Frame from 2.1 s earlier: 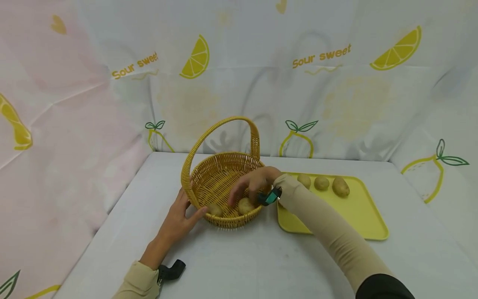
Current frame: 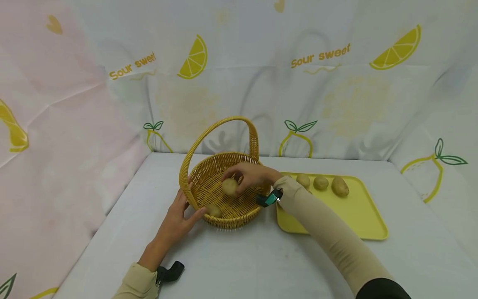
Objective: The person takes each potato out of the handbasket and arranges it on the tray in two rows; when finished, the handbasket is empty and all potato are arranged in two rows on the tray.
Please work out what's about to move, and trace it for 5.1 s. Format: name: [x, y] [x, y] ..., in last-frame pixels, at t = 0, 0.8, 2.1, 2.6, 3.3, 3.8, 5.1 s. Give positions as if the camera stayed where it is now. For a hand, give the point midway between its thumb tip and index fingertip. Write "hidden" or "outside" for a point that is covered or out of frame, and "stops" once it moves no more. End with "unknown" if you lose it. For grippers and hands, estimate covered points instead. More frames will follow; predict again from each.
round brown potato: [231, 187] [235, 183] [259, 179] [271, 179] [287, 181] [298, 184] [320, 195]
right hand: [224, 189] [230, 184] [253, 182] [264, 180] [280, 183] [291, 185] [314, 194]

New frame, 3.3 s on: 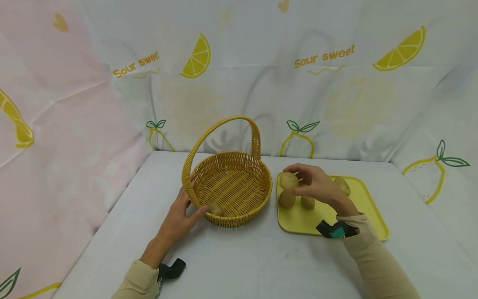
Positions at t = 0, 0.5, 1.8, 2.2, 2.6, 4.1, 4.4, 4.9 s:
round brown potato: [289, 181] [300, 184] [322, 195] [326, 199] stops
right hand: [283, 183] [293, 185] [316, 194] [320, 198] [321, 197] [316, 186] [295, 179] [262, 173]

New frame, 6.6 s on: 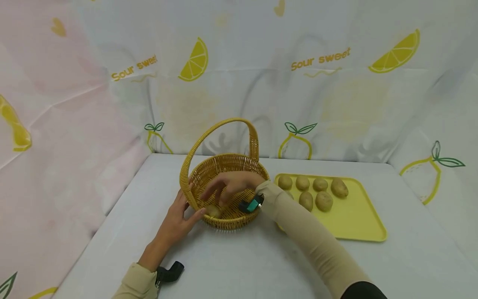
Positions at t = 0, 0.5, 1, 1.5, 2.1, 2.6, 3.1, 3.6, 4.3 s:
round brown potato: [214, 213] [213, 212] [214, 206] [215, 199] [221, 188] [234, 184] [250, 183] [263, 183] [282, 186]
right hand: [207, 202] [206, 214] [207, 208] [208, 199] [215, 189] [228, 184] [243, 185] [258, 184] [275, 186]

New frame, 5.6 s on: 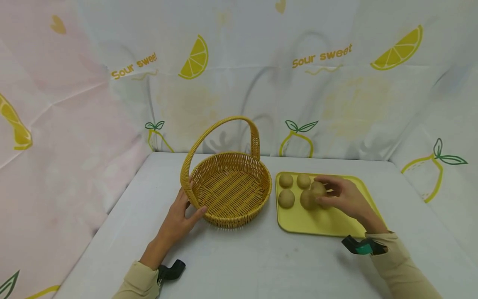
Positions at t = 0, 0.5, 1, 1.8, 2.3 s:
round brown potato: [317, 191] [329, 192] [336, 194] [344, 202] [343, 201]
right hand: [312, 189] [322, 190] [331, 193] [339, 198] [338, 199]

